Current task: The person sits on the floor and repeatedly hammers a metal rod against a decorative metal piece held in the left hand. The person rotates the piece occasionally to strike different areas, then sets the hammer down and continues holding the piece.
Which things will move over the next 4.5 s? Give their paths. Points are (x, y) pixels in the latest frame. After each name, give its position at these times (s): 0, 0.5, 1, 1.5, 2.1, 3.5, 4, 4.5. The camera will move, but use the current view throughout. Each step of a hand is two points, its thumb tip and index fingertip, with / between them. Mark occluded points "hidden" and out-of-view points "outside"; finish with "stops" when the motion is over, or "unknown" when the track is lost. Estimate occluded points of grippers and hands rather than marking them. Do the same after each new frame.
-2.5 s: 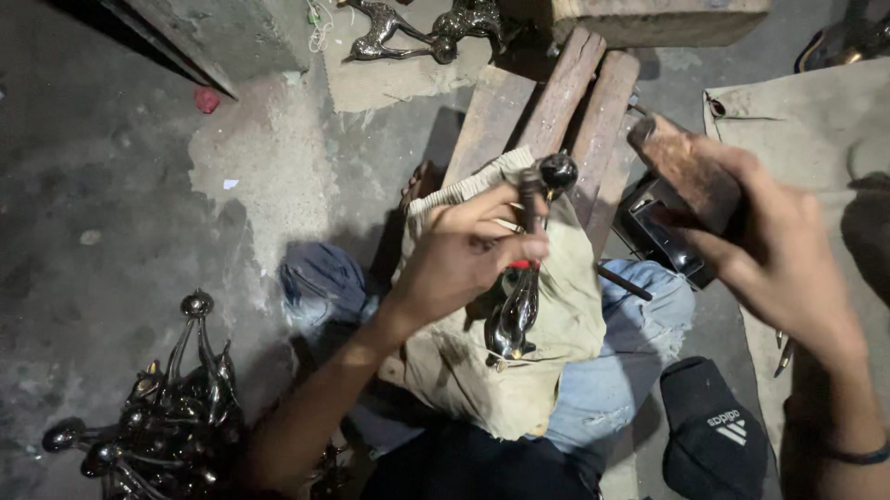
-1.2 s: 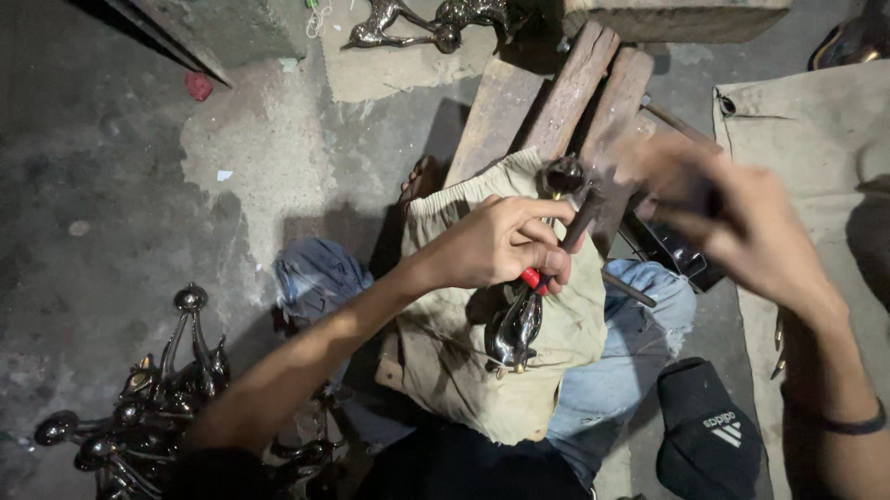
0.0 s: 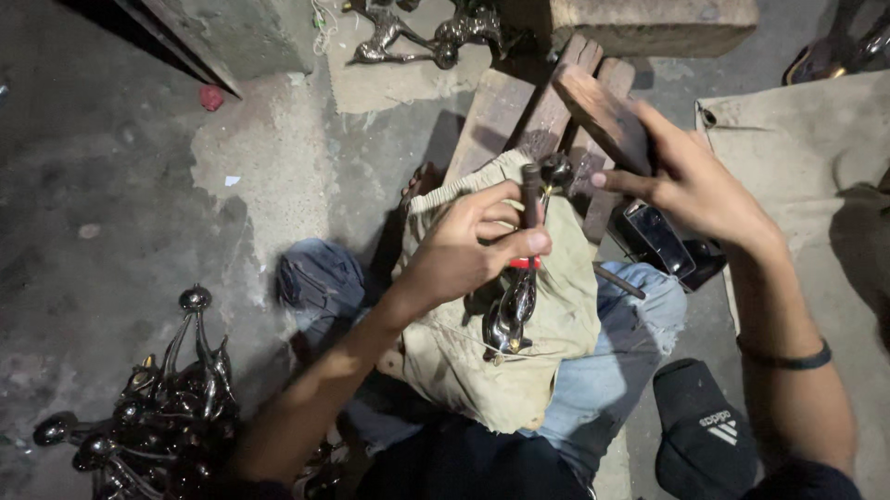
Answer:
metal chisel rod: (531, 215) (556, 218) (558, 221) (566, 227) (545, 192) (424, 219) (421, 254) (427, 343)
wooden block mallet: (609, 122) (683, 146) (626, 174) (655, 189) (720, 245) (748, 266) (611, 350) hidden
left hand: (544, 240)/(541, 225) (555, 245)/(559, 200) (558, 243)/(563, 201) (562, 250)/(573, 218) (555, 219)/(558, 200) (439, 229)/(429, 214) (442, 268)/(435, 253) (445, 357)/(442, 350)
right hand: (598, 187)/(610, 113) (644, 188)/(668, 127) (644, 205)/(626, 135) (633, 223)/(636, 165) (665, 257)/(694, 217) (704, 256)/(752, 239) (632, 304)/(650, 291) (606, 343)/(612, 320)

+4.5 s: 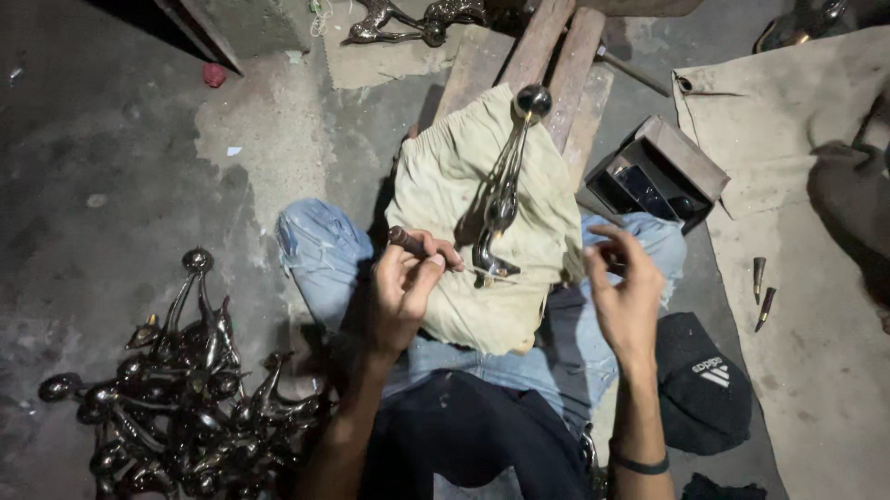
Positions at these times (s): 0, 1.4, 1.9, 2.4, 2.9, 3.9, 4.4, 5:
dark glossy metal deer figurine: (501, 204) (479, 194) (477, 197) (479, 198) (477, 197) (529, 218) (513, 213) (523, 215)
metal chisel rod: (419, 247) (379, 217) (375, 209) (423, 259) (450, 271) (428, 300) (430, 294) (479, 301)
left hand: (436, 261)/(433, 254) (417, 204)/(398, 223) (404, 206)/(390, 204) (447, 266)/(444, 245) (456, 281)/(445, 268) (443, 297)/(446, 300) (459, 284)/(461, 288) (481, 290)/(480, 283)
right hand: (589, 251)/(594, 229) (494, 285)/(501, 274) (496, 290)/(499, 258) (492, 299)/(511, 279) (485, 287)/(501, 251) (498, 285)/(507, 251) (476, 317)/(486, 264) (504, 294)/(507, 266)

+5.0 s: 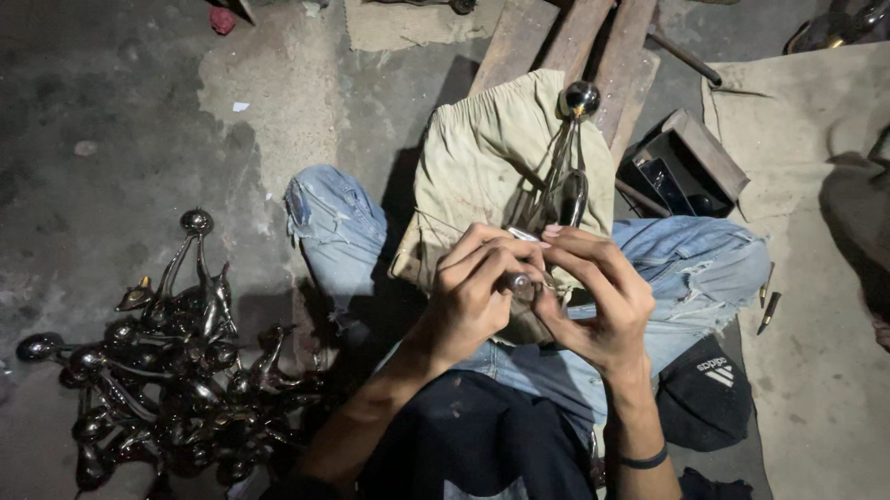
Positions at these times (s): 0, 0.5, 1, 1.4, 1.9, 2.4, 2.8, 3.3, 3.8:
dark glossy metal deer figurine: (567, 197) (573, 197) (555, 208) (552, 205) (545, 201) stops
metal chisel rod: (519, 285) (490, 248) (454, 249) (459, 246) (430, 214) (415, 163) (417, 145) (405, 152) (400, 159)
left hand: (520, 273)/(523, 266) (544, 266)/(508, 232) (514, 269)/(503, 241) (506, 251)/(506, 229) (450, 222)/(451, 203) (440, 168)/(448, 148) (447, 151)/(450, 142) (440, 156)/(438, 150) (437, 156)/(431, 171)
right hand: (543, 280)/(552, 249) (546, 287)/(563, 251) (538, 290)/(539, 260) (531, 283)/(531, 256) (527, 278)/(528, 251) (536, 272)/(528, 245) (555, 289)/(566, 252) (769, 231)/(797, 207) (798, 193)/(809, 182)

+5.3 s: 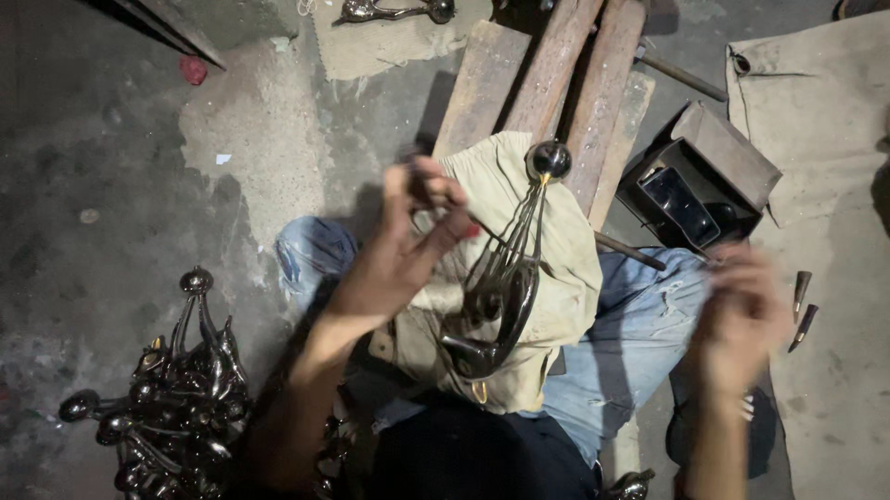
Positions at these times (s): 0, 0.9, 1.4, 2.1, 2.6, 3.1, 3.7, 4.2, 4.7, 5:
metal chisel rod: (442, 199) (569, 209) (580, 215) (576, 212) (555, 198) (531, 194) (510, 196) (504, 198) (573, 209) (577, 213)
wooden block mallet: hidden (673, 272) (682, 204) (668, 154) (636, 146) (609, 61) (577, 100) (554, 120) (706, 175) (724, 163)
left hand: (456, 218)/(447, 188) (569, 234)/(585, 197) (576, 238)/(603, 207) (567, 242)/(585, 220) (553, 221)/(567, 195) (538, 216)/(542, 197) (525, 217)/(519, 196) (521, 221)/(515, 193) (571, 237)/(581, 199) (579, 245)/(594, 199)
right hand: (732, 262)/(709, 281) (662, 278)/(655, 262) (699, 230)/(714, 164) (653, 203)/(666, 148) (642, 190)/(643, 106) (649, 151)/(578, 78) (614, 147)/(543, 63) (587, 159)/(517, 94) (644, 212)/(668, 162) (680, 211)/(707, 169)

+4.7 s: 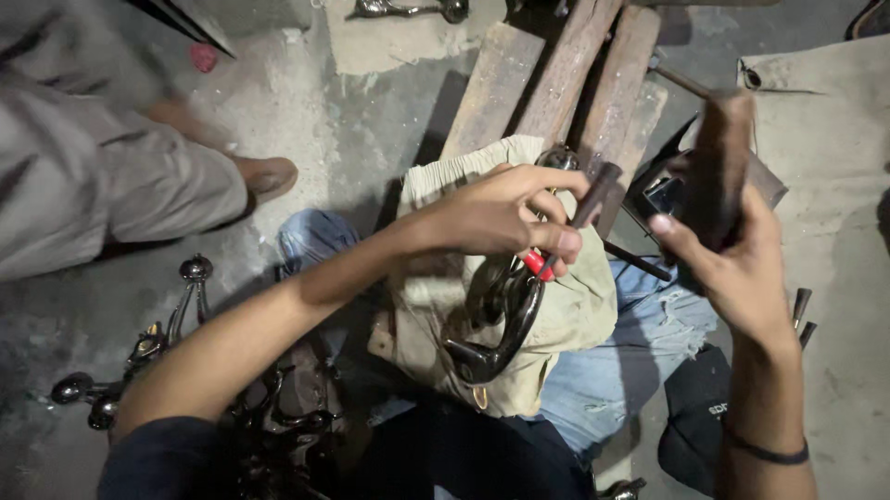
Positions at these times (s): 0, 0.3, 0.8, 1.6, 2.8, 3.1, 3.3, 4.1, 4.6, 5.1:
metal chisel rod: (583, 215) (586, 219) (592, 225) (598, 227) (635, 285) (630, 292) (625, 277) (587, 224) (550, 220) (524, 213)
wooden block mallet: (716, 187) (734, 177) (778, 152) (780, 206) (828, 323) (839, 318) (831, 299) (748, 198) (635, 145) (594, 129)
left hand: (580, 243)/(591, 205) (587, 251)/(603, 206) (584, 255)/(601, 213) (591, 252)/(609, 196) (597, 290)/(661, 275) (591, 297)/(640, 289) (586, 284)/(627, 288) (558, 248)/(590, 218) (550, 248)/(559, 230) (538, 241)/(534, 225)
right hand: (653, 222)/(679, 173) (687, 222)/(716, 182) (736, 207)/(736, 172) (695, 239)/(703, 231) (778, 316)/(788, 316) (783, 327)/(798, 321) (774, 324)/(795, 314) (708, 227)/(727, 198) (658, 176)/(636, 109) (633, 150)/(578, 86)

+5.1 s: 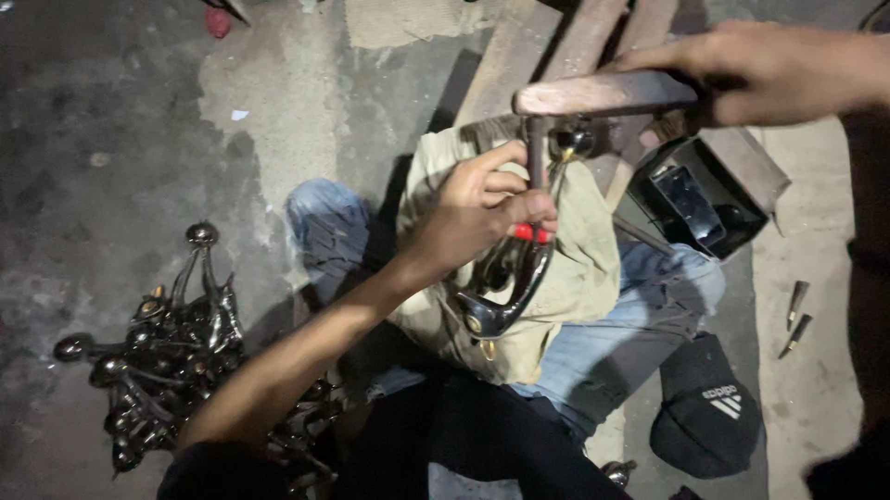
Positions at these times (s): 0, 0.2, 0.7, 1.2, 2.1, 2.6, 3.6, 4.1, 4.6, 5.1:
metal chisel rod: (537, 172) (519, 177) (548, 168) (608, 192) (646, 247) (627, 270) (598, 195) (598, 202) (579, 198) (545, 184)
wooden block mallet: (609, 94) (592, 79) (651, 51) (821, 163) (777, 256) (812, 289) (840, 213) (839, 171) (753, 141) (671, 112)
left hand: (550, 198)/(546, 186) (536, 203)/(531, 187) (561, 199)/(565, 169) (592, 219)/(615, 167) (599, 241)/(655, 220) (585, 270)/(632, 268) (579, 223)/(600, 211) (578, 217)/(603, 214) (563, 220)/(582, 206) (546, 213)/(546, 210)
right hand: (646, 116)/(596, 50) (641, 107)/(613, 57) (630, 132)/(630, 40) (760, 202)/(793, 160) (750, 282)/(798, 227) (767, 285)/(797, 247) (767, 253)/(808, 180) (769, 228)/(829, 132) (740, 204)/(703, 140) (681, 153)/(681, 102)

